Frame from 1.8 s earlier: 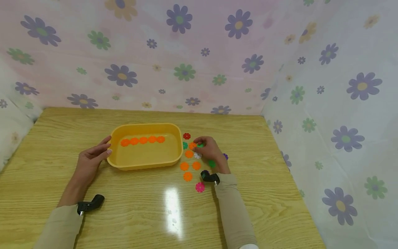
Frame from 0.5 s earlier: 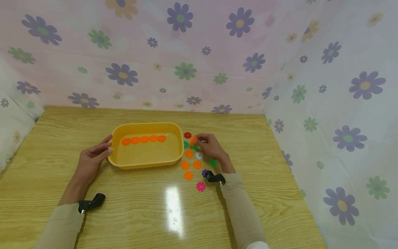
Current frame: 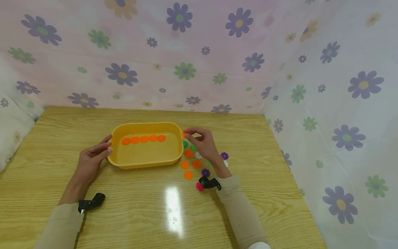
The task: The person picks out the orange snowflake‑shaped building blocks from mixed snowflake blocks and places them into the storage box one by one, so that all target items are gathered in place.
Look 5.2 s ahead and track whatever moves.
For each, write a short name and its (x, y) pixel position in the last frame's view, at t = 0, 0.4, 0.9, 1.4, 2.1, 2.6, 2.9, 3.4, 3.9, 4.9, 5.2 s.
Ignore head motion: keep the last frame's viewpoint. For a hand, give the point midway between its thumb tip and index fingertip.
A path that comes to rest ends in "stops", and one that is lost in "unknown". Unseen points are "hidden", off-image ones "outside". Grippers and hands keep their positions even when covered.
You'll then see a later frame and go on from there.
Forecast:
orange snowflake block: (184, 135) (174, 139) (163, 141) (155, 146) (141, 156) (136, 156) (130, 153) (126, 150) stops
right hand: (189, 135) (178, 140) (166, 143) (157, 146) (143, 156) (138, 156) (130, 153) (128, 150) stops

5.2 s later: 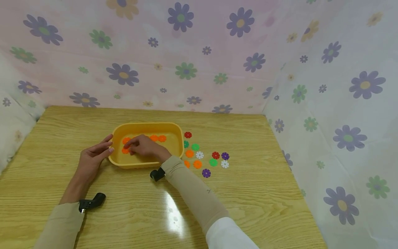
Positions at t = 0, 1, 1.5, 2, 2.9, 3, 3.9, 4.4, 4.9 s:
right hand: (129, 149) (159, 122) (189, 139) (194, 153) (192, 155) (192, 155) (193, 154) (195, 151) (193, 149)

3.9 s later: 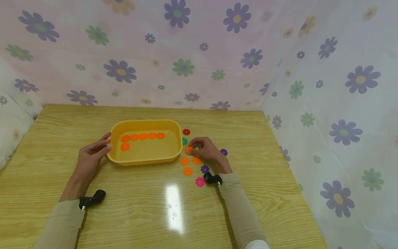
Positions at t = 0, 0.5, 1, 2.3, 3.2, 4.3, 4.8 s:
orange snowflake block: (189, 150) (190, 150) (189, 149) (176, 146) (157, 149) (147, 148) (139, 153)
right hand: (192, 151) (194, 147) (191, 146) (178, 148) (160, 152) (150, 150) (141, 153)

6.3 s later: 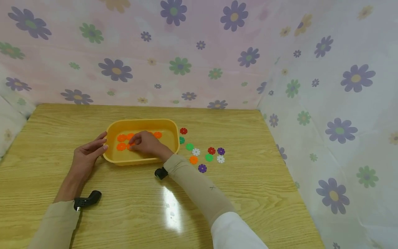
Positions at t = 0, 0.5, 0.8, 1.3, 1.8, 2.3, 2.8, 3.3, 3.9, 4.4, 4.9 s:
right hand: (132, 147) (131, 148) (131, 148) (131, 148) (129, 137) (150, 112) (203, 128) (199, 159) stops

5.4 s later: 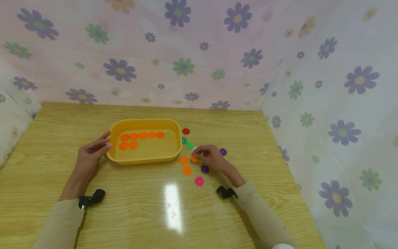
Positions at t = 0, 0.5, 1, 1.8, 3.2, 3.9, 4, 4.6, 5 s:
orange snowflake block: (195, 158) (185, 157) (175, 161) (162, 143) (143, 138) (143, 145) stops
right hand: (197, 157) (189, 158) (179, 161) (167, 143) (146, 137) (145, 144) stops

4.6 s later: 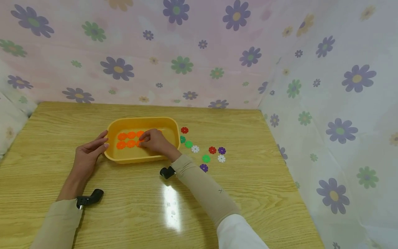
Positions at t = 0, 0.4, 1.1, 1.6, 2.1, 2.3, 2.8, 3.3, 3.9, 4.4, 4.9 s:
right hand: (141, 144) (142, 144) (142, 144) (141, 144) (141, 144) (138, 138) (154, 122) (189, 136) (189, 172) (190, 173) (192, 165)

